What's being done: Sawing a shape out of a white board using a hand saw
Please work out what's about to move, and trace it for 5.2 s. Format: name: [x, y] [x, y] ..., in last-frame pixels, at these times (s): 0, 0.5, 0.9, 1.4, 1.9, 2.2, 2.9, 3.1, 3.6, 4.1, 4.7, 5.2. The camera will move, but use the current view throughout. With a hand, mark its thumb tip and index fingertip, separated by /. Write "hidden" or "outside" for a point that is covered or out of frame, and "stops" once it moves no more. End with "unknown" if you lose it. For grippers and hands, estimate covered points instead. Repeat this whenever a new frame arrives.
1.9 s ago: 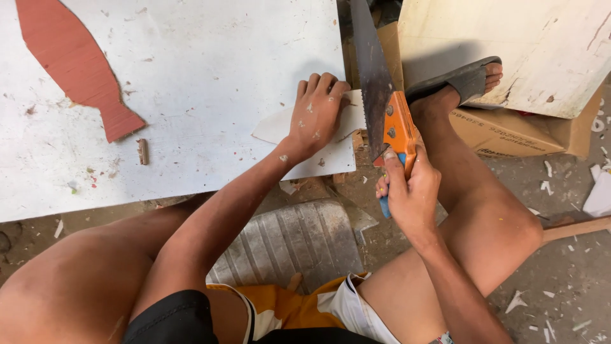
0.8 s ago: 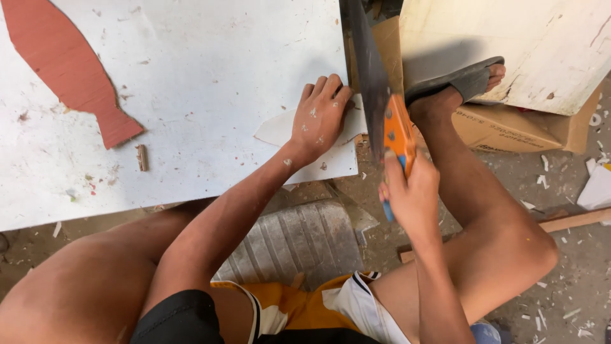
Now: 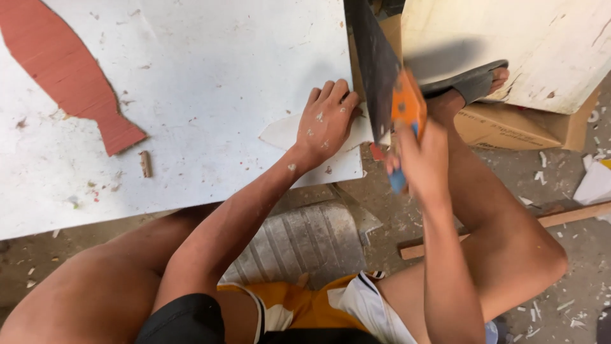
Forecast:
hand saw with orange and blue handle: [390, 91] [404, 159] [401, 119] [392, 88] [414, 210] [383, 80] [401, 96] [395, 87] [394, 100] [404, 190] [400, 174] [407, 195]
white fish-shaped board: [321, 128] [321, 128] [321, 128] [321, 128] [321, 128] [321, 128] [329, 140] [331, 143] stops
left hand: [355, 109]/[349, 109] [353, 107]/[350, 110] [356, 110]/[351, 109] [359, 112]/[352, 107] [353, 106]/[351, 105] [359, 114]/[352, 108] [361, 130]/[354, 123] [360, 124]/[354, 118] [362, 123]/[356, 117] [353, 120]/[353, 121] [349, 120]/[352, 119] [358, 120]/[356, 120]
right hand: [404, 132]/[402, 145] [418, 201]/[423, 226] [414, 162]/[416, 178] [405, 93]/[410, 109] [427, 266]/[425, 281] [395, 82]/[396, 94] [402, 139]/[402, 152] [397, 132]/[398, 142] [399, 150]/[395, 151] [420, 262]/[421, 281] [413, 242]/[415, 257] [422, 255]/[427, 276]

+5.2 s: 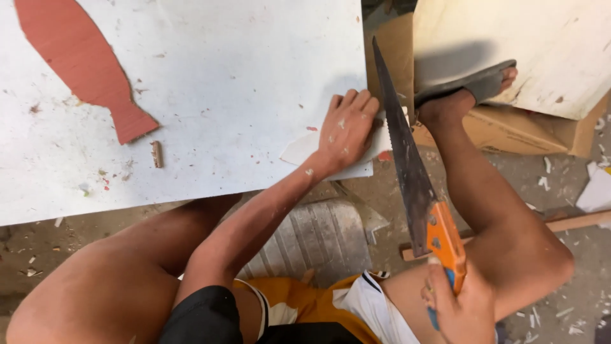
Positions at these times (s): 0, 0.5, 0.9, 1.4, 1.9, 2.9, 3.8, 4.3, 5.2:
hand saw with orange and blue handle: [420, 189] [410, 171] [432, 213] [420, 122] [430, 194] [417, 90] [430, 140] [429, 133] [452, 114]
white fish-shaped board: [344, 140] [344, 140] [344, 140] [344, 140] [344, 140] [344, 140] [348, 138] [362, 134] [420, 182]
left hand: [371, 113]/[369, 113] [365, 113]/[369, 115] [380, 110]/[367, 115] [377, 114]/[369, 120] [379, 116]/[373, 117] [382, 106]/[373, 111] [382, 114]/[378, 117] [391, 112]/[391, 111] [429, 146]/[419, 146]
right hand: [434, 249]/[439, 270] [421, 235]/[428, 265] [460, 307]/[452, 307] [443, 189]/[462, 154] [434, 270]/[475, 241] [437, 149]/[458, 110] [437, 185]/[458, 158] [436, 167]/[454, 149] [442, 159]/[472, 144]

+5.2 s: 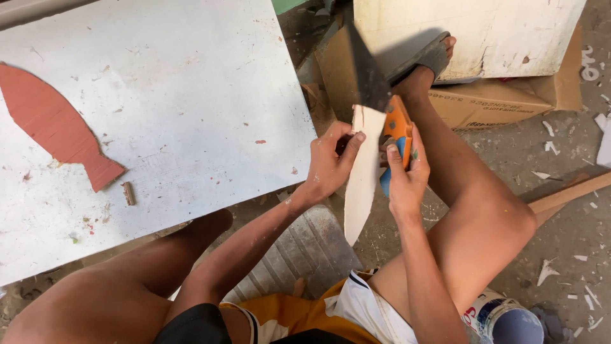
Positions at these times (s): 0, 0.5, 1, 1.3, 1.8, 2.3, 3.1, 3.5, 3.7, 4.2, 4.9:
hand saw with orange and blue handle: [382, 103] [366, 111] [349, 138] [346, 141] [345, 140] [376, 124] [379, 131] [376, 131] [375, 132] [373, 135] [363, 134]
white fish-shaped board: [363, 172] [387, 202] [385, 215] [386, 216] [383, 216] [389, 205] [387, 204] [384, 206] [390, 207] [389, 208] [386, 204]
left hand: [361, 136]/[355, 139] [392, 158]/[374, 162] [382, 175]/[368, 179] [376, 182]/[359, 186] [369, 180]/[358, 183] [400, 162]/[399, 182] [394, 166]/[384, 182] [391, 171]/[386, 176] [393, 173]/[395, 173] [395, 178]/[391, 178] [380, 176]/[374, 178]
right hand: [385, 147]/[411, 126] [389, 154]/[400, 131] [373, 169]/[369, 153] [369, 172]/[368, 145] [370, 170]/[366, 149] [401, 164]/[396, 174] [398, 154]/[393, 146] [396, 154]/[396, 139] [406, 148]/[396, 135] [405, 147]/[386, 151] [390, 136]/[375, 146]

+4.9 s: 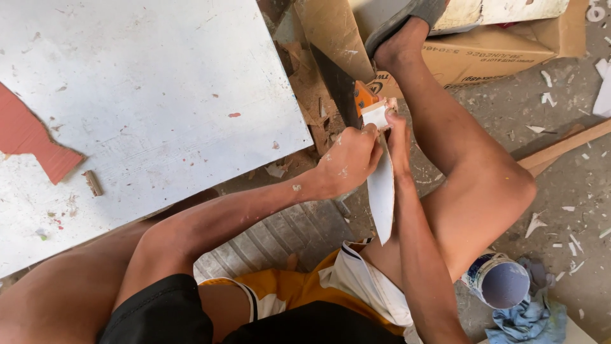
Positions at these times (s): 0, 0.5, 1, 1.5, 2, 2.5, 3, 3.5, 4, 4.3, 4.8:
hand saw with orange and blue handle: [353, 96] [332, 98] [351, 97] [347, 95] [366, 77] [394, 78] [420, 70] [359, 91] [356, 128] [351, 148] [352, 149]
white fish-shaped board: [381, 172] [373, 174] [383, 178] [385, 174] [390, 164] [359, 158] [258, 86] [282, 75] [284, 72] [282, 78] [292, 71]
left hand: [374, 142]/[367, 145] [374, 136]/[351, 149] [368, 133]/[374, 146] [365, 133]/[365, 147] [389, 163]/[362, 156] [379, 172]/[369, 144] [277, 84]/[260, 93] [295, 62]/[274, 22] [296, 70]/[277, 20] [289, 61]/[285, 40] [291, 32]/[275, 5]
right hand: [383, 96]/[367, 109] [367, 104]/[358, 103] [394, 108]/[373, 99] [402, 110]/[376, 96] [430, 102]/[403, 80] [410, 104]/[422, 86] [403, 141]/[429, 104] [369, 163]/[382, 128] [381, 196]/[390, 169] [383, 223]/[396, 178] [383, 231]/[396, 190]

